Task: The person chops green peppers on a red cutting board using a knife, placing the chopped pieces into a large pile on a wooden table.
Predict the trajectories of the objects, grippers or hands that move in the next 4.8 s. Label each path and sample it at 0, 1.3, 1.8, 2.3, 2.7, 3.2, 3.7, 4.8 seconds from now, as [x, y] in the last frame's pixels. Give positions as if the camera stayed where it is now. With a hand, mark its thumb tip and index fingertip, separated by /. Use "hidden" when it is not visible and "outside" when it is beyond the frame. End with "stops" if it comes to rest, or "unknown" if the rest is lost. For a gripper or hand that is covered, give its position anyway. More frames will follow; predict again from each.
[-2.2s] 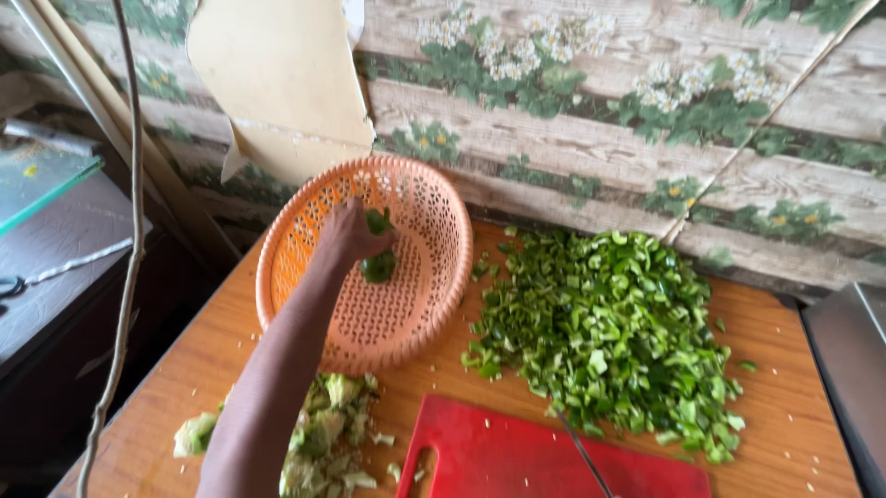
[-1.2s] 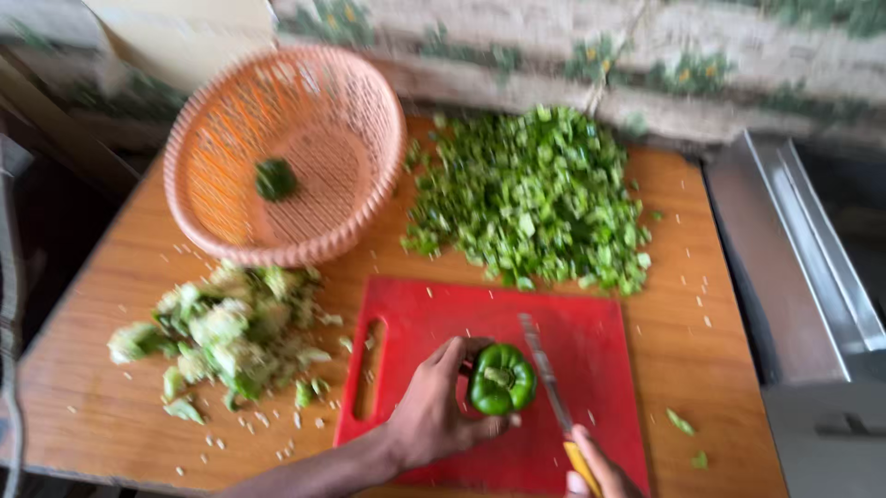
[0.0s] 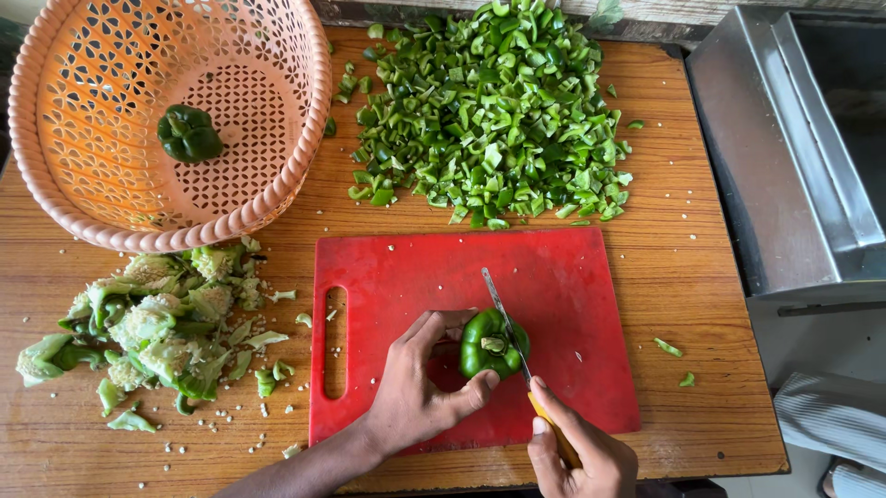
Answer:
yellow-handled knife: [525, 371] [499, 426] [508, 429] [408, 313] stops
green bell pepper: [493, 346] [448, 352] [437, 365] [414, 373] [300, 358] [200, 369] [186, 325] [212, 306]
left hand: [489, 377]/[475, 320] [423, 350]/[424, 334] [400, 368]/[405, 353] [385, 399]/[379, 377] [289, 404]/[274, 387] [247, 406]/[204, 312] [211, 356]/[176, 287] [199, 350]/[183, 281]
right hand: [544, 422]/[542, 382] [494, 477]/[488, 451] [516, 482]/[510, 455] [407, 421]/[430, 353] [290, 406]/[294, 356] [211, 382]/[213, 353] [185, 346]/[188, 318] [210, 318]/[199, 315]

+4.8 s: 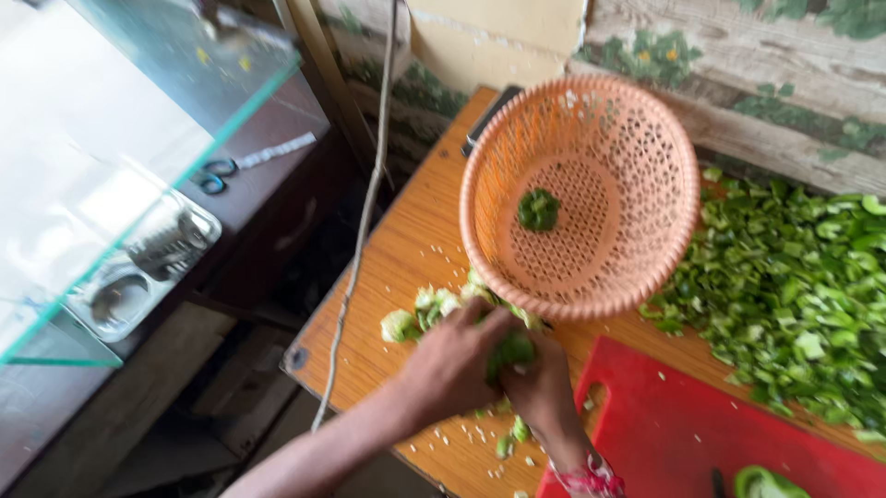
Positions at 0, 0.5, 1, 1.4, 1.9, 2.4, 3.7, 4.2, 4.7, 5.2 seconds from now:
yellow-handled knife: [718, 486] [718, 486] [718, 486] [718, 486] [718, 486] [718, 486] outside outside outside outside
green bell pepper: [509, 353] [477, 335] [475, 369] [453, 371] [484, 441] outside outside outside outside outside
green bell pepper half: [768, 487] [768, 487] [768, 487] [768, 487] [768, 487] outside outside stops
pale pepper seed core: hidden [510, 349] [553, 364] [545, 362] [554, 377] stops
left hand: [496, 387]/[512, 330] [501, 386]/[497, 302] [459, 340]/[505, 333] [424, 334]/[476, 334] [463, 432]/[481, 377] outside/[695, 496] outside outside outside outside/[696, 497]
right hand: [494, 354]/[487, 347] [525, 364]/[520, 319] [539, 377]/[542, 367] [545, 377]/[539, 358] [529, 447]/[526, 427] outside/[790, 489] outside outside outside outside

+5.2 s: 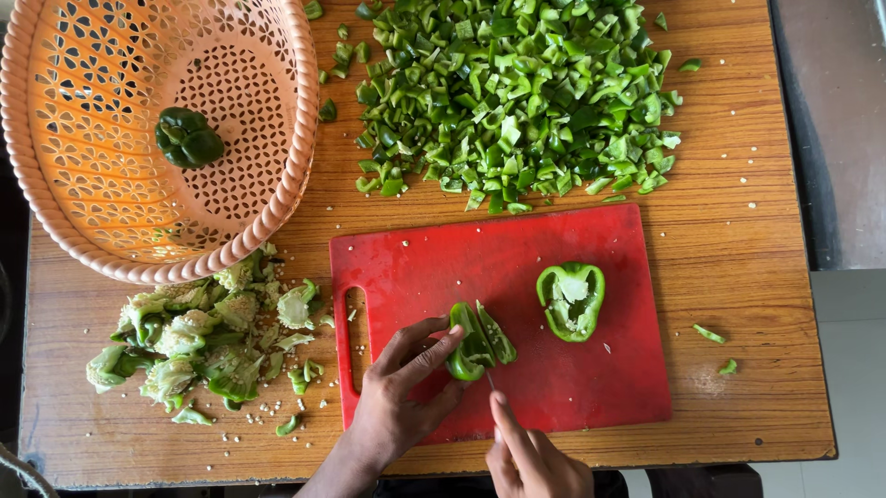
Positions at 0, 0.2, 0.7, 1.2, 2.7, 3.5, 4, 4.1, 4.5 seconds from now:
yellow-handled knife: [491, 383] [476, 362] [499, 430] [474, 374] [469, 392] [461, 408] [454, 396] [453, 397] [481, 451]
left hand: [454, 387]/[461, 330] [449, 383]/[456, 328] [448, 383]/[441, 329] [449, 388]/[432, 335] [449, 397]/[435, 372] [442, 407]/[431, 384] stops
right hand: [505, 435]/[501, 398] [491, 414]/[484, 373] [514, 481]/[506, 457] [485, 424]/[481, 385] [488, 443]/[481, 409] [482, 462]/[476, 427] [467, 443]/[463, 409] [464, 440]/[459, 409] [489, 482]/[484, 459]

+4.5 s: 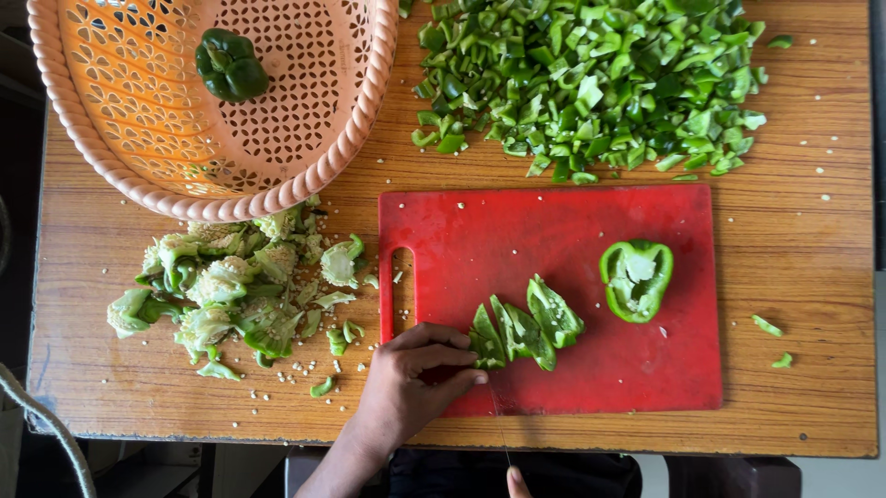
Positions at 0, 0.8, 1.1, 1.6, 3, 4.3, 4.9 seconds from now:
yellow-handled knife: [501, 429] [603, 408] [572, 362] [566, 360] [559, 400] [544, 412] [517, 368]
left hand: [479, 379]/[469, 356] [497, 375]/[572, 322] [553, 381]/[548, 306] [486, 371]/[484, 327] [507, 371]/[509, 345] [500, 362]/[500, 348] [514, 411]/[521, 383]
right hand: [502, 459]/[502, 437] [587, 436]/[592, 409] [583, 405]/[582, 373] [579, 409]/[577, 375] [568, 442]/[576, 416] [567, 453]/[556, 431] [532, 407]/[527, 379]

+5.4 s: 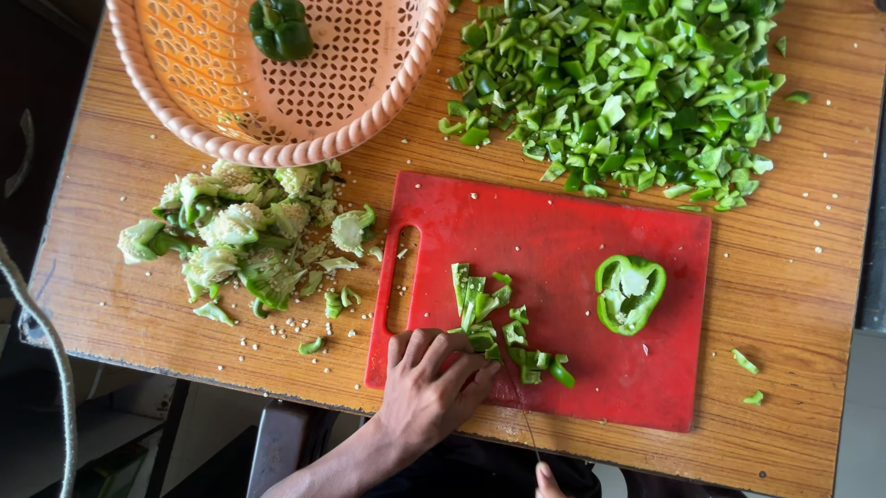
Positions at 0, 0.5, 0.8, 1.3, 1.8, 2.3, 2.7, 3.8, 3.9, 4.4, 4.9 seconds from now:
yellow-handled knife: [529, 426] [537, 405] [516, 378] [503, 343] [536, 413] [525, 390] [505, 427] [507, 407] [495, 395] [524, 427] [478, 331]
left hand: [494, 371]/[484, 363] [491, 314]/[485, 272] [464, 318]/[482, 305] [465, 317]/[476, 306] [466, 315]/[472, 302] [480, 371]/[482, 352] [475, 363]/[476, 340] [455, 349]/[459, 330] [450, 349]/[457, 333] [451, 314]/[438, 279] [452, 299]/[449, 282]
right hand: [527, 466]/[523, 451] [538, 449]/[543, 426] [521, 421]/[525, 391] [506, 389]/[506, 349] [556, 451]/[542, 436] [536, 451]/[534, 425] [513, 463]/[511, 448] [525, 441]/[520, 426] [513, 430]/[508, 412] [523, 451]/[524, 440] [483, 375]/[482, 340]

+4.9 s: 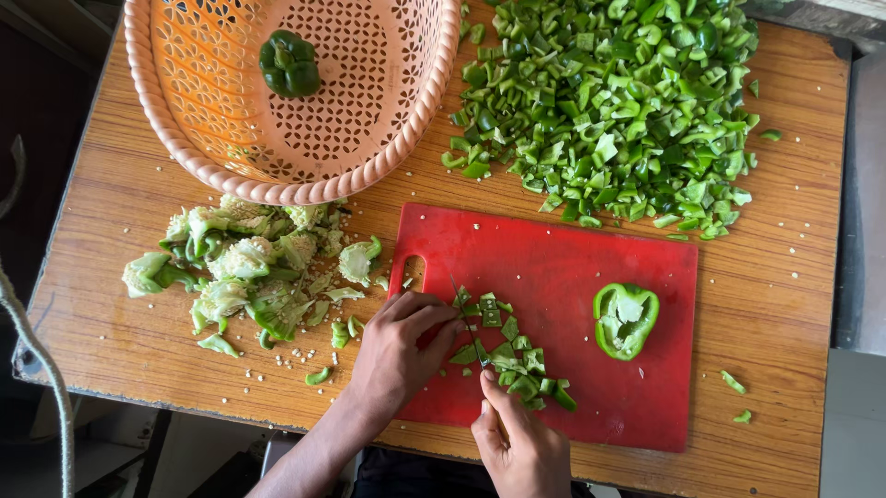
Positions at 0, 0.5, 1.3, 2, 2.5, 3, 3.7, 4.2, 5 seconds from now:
yellow-handled knife: [482, 360] [514, 433] [565, 454] [549, 444] [545, 470] [679, 299] [742, 252] [741, 248] [704, 251]
green bell pepper: [509, 353] [516, 348] [554, 354] [574, 351] [585, 358] [586, 355] [616, 252] [630, 150] [630, 150]
green bell pepper half: [624, 320] [624, 320] [624, 320] [624, 320] [624, 320] [628, 315] [668, 287] [662, 280] [637, 288]
left hand: [458, 329]/[455, 312] [460, 323]/[457, 311] [572, 413]/[568, 393] [556, 406]/[564, 392] [555, 398]/[553, 374] [552, 428]/[529, 299] [568, 312]/[591, 313] [503, 340]/[559, 296] [614, 325]/[649, 235]
right hand: [487, 403]/[486, 369] [517, 469]/[519, 447] outside/[570, 484] [547, 489]/[557, 468] outside/[557, 476] [616, 334]/[669, 308] [676, 284]/[709, 270] [673, 277]/[704, 262] [642, 282]/[653, 276]

